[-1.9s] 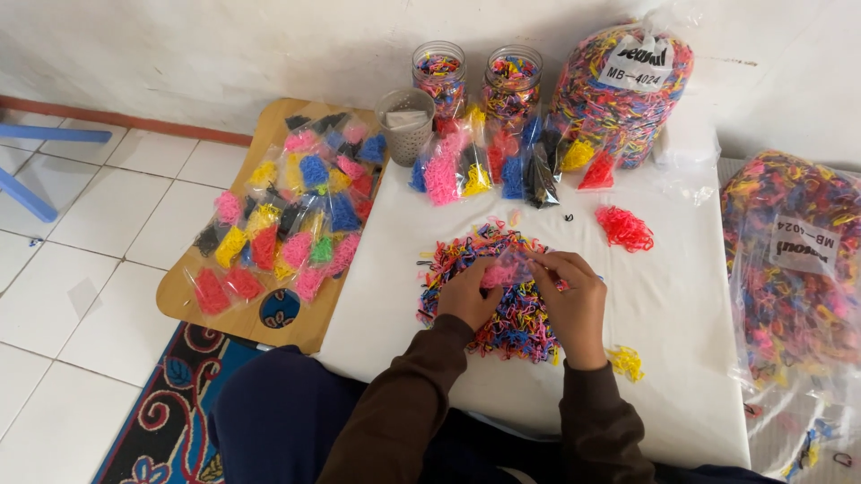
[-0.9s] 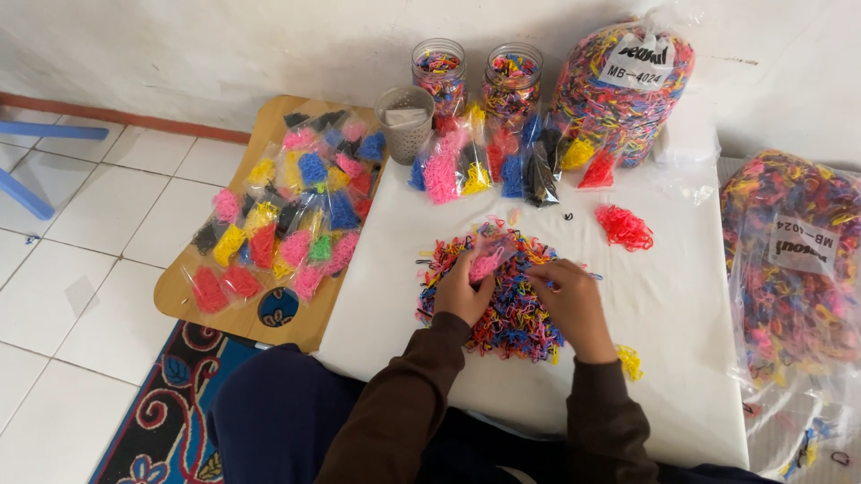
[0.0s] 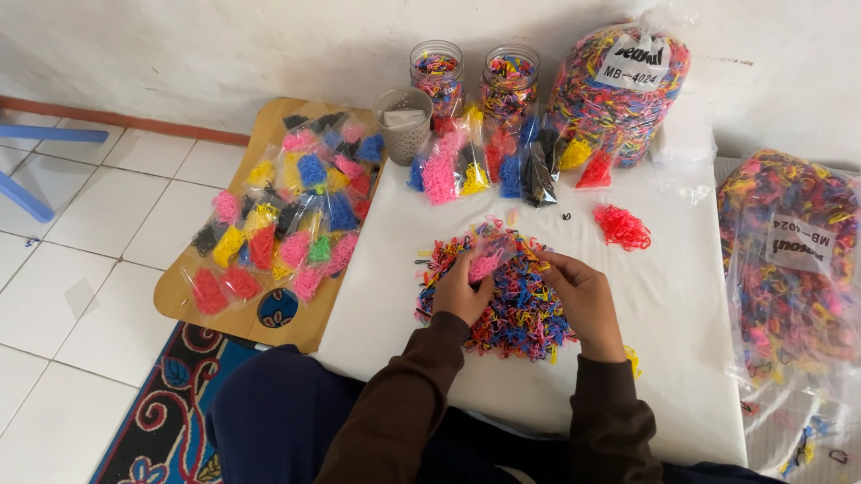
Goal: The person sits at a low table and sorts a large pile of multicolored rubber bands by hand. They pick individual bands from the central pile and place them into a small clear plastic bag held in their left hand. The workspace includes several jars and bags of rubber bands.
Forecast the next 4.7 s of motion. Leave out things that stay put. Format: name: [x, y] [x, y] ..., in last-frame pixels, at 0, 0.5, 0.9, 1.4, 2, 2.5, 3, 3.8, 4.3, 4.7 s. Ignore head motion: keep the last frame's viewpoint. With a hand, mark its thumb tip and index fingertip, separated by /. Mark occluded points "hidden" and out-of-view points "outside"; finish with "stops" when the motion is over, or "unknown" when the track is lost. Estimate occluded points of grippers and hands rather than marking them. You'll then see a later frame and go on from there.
small clear plastic bag of pink rubber bands: [488, 261] [489, 261] [490, 261] [501, 271] [498, 267] [474, 258] [474, 251] [474, 212] [457, 235] [413, 271]
left hand: [487, 274]/[481, 252] [489, 277]/[483, 255] [489, 276]/[483, 254] [495, 287]/[493, 262] [492, 284]/[491, 260] [486, 267]/[478, 249] [486, 256]/[477, 237] [501, 208]/[481, 199] [485, 248]/[463, 217] [426, 287]/[413, 255]
right hand: [547, 271]/[538, 256] [530, 274]/[537, 264] [534, 273]/[536, 263] [536, 261]/[543, 254] [540, 272]/[542, 263] [507, 288]/[512, 270] [515, 271]/[517, 268] [509, 285]/[506, 276] [534, 281]/[529, 273] [542, 275]/[534, 263]

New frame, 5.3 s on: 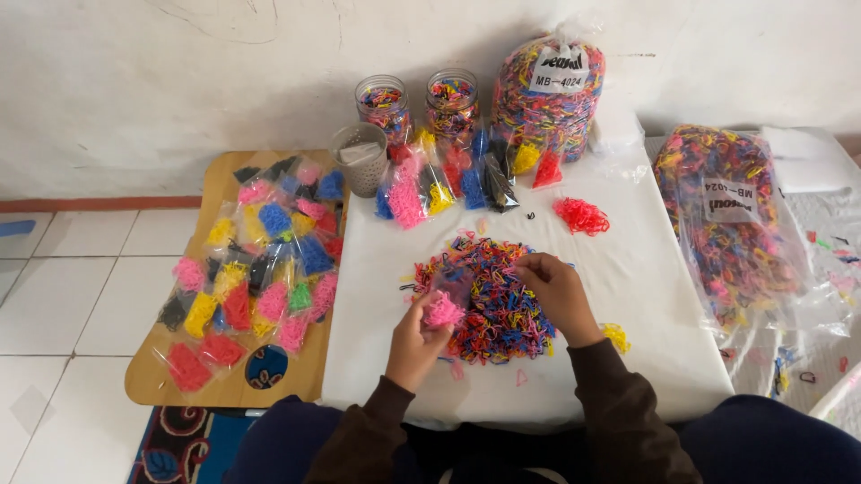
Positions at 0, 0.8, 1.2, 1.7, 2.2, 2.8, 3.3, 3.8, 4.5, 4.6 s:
small clear plastic bag of pink rubber bands: [444, 305] [463, 316] [425, 305] [431, 313] [424, 325] [437, 325] [476, 324] [475, 315] [458, 311] [456, 310]
left hand: [453, 327]/[437, 293] [463, 334]/[457, 304] [436, 321]/[416, 296] [441, 329]/[417, 302] [434, 341]/[409, 313] [447, 343]/[423, 316] [472, 340]/[464, 311] [476, 334]/[466, 304] [463, 327]/[452, 303] [464, 327]/[453, 303]
right hand: [515, 270]/[513, 266] [500, 292]/[490, 280] [501, 302]/[492, 297] [519, 374]/[520, 362] [468, 372]/[464, 371] [480, 352]/[481, 349] [521, 300]/[513, 294] [523, 288]/[508, 273] [532, 322]/[534, 329] [532, 314]/[531, 320]

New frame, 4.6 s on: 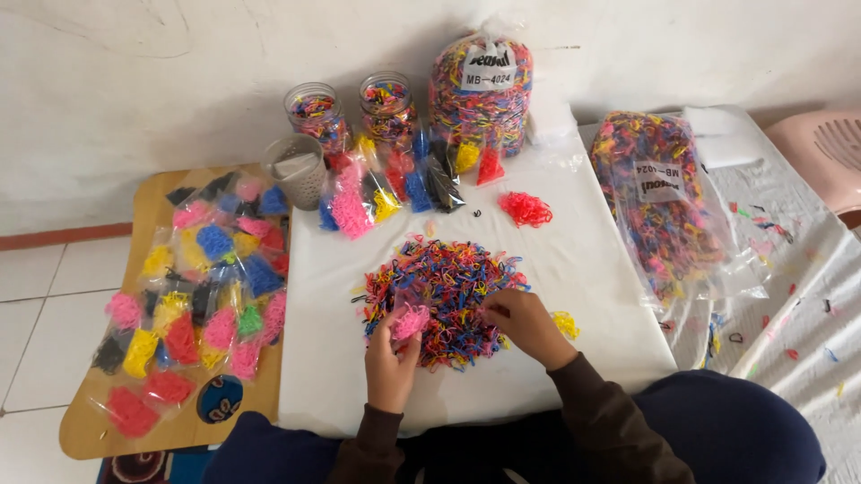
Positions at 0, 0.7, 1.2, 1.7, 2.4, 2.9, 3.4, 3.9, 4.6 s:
small clear plastic bag of pink rubber bands: [409, 317] [426, 327] [424, 329] [405, 324] [429, 331] [426, 337] [408, 328] [409, 327] [417, 328]
left hand: [418, 334]/[405, 310] [426, 343]/[414, 321] [425, 346]/[417, 321] [412, 342]/[396, 318] [425, 349]/[415, 325] [424, 352]/[419, 326] [423, 347]/[406, 322] stops
right hand: [483, 312]/[483, 318] [480, 303]/[475, 304] [443, 312]/[427, 301] [499, 342]/[499, 342] [487, 321]/[479, 319] [443, 328]/[433, 306] [493, 333]/[493, 315] [474, 301]/[472, 296] [478, 300]/[468, 292]

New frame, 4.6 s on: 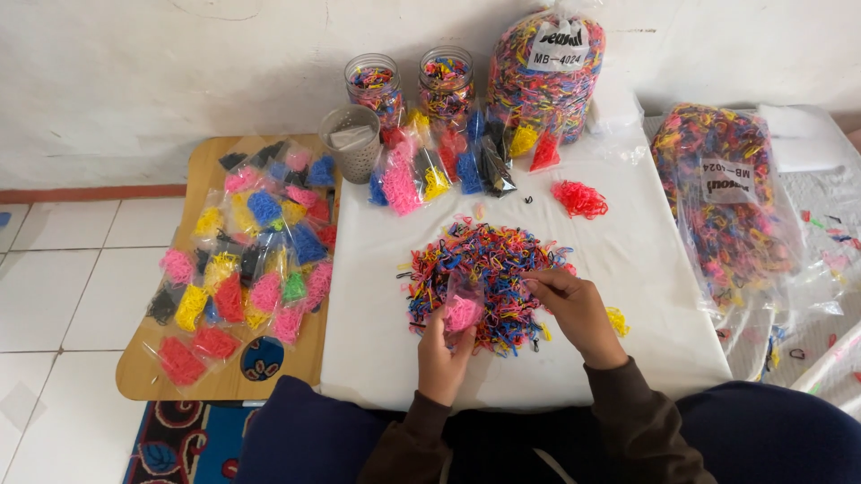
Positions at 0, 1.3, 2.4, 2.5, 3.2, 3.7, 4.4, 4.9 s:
right hand: [531, 284]/[520, 276] [531, 330]/[527, 320] [532, 297]/[529, 292] [523, 309]/[518, 306] [534, 295]/[527, 296] stops

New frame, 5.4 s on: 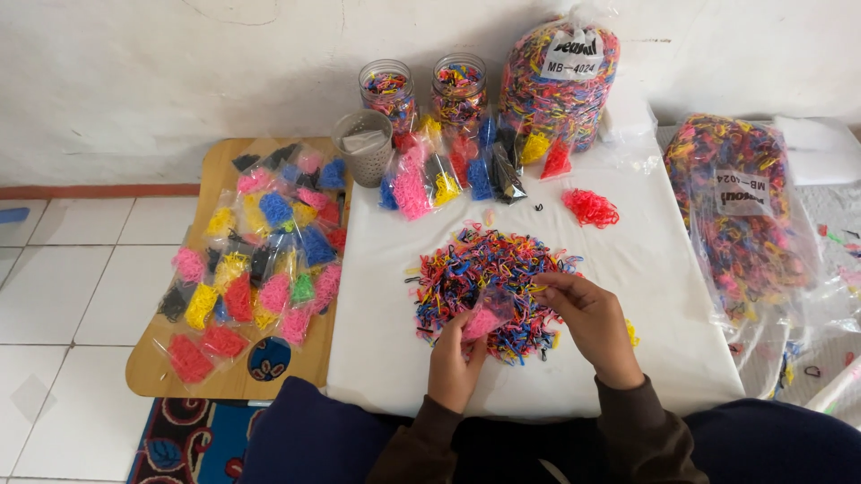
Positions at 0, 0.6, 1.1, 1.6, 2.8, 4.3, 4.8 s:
small clear plastic bag of pink rubber bands: [486, 316] [488, 317] [466, 311] [441, 307] [493, 330] [440, 306] [444, 307]
small bunch of blue rubber bands: hidden hidden hidden hidden hidden [486, 273] [639, 265]
left hand: [484, 336]/[474, 313] [483, 335]/[475, 311] [473, 330]/[461, 307] [451, 325]/[431, 303] [486, 344]/[477, 317] [450, 322]/[431, 301] [455, 323]/[434, 303]
right hand: [548, 291]/[537, 280] [540, 300]/[540, 294] [534, 289]/[524, 276] [513, 331]/[513, 321] [526, 317]/[521, 310] [467, 268]/[468, 261] [628, 262]/[633, 257]

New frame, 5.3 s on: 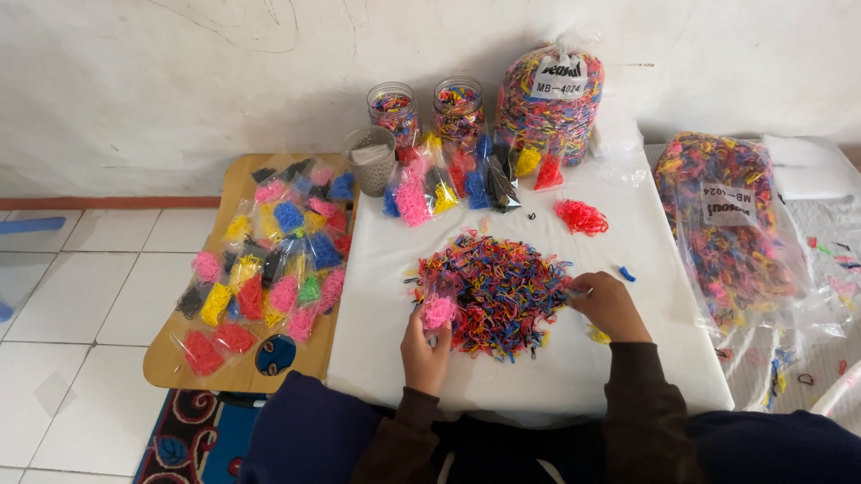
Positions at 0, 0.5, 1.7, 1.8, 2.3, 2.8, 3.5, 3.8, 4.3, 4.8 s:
small clear plastic bag of pink rubber bands: [439, 308] [439, 307] [432, 307] [419, 306] [415, 307] [444, 308] [454, 308] [433, 308] [445, 307] [461, 311]
left hand: [448, 323]/[429, 303] [449, 322]/[430, 303] [442, 320]/[422, 301] [433, 319]/[410, 303] [430, 320]/[402, 304] [446, 325]/[432, 301] [450, 327]/[440, 303] [440, 321]/[421, 304] [444, 322]/[429, 302] [451, 330]/[451, 305]
right hand: [572, 303]/[570, 287] [570, 290]/[573, 284] [505, 297]/[501, 292] [503, 299]/[499, 294] [502, 299]/[497, 294] [506, 296]/[501, 288] [511, 291]/[503, 282] [476, 308]/[472, 305] [494, 298]/[493, 294] [504, 294]/[499, 288]

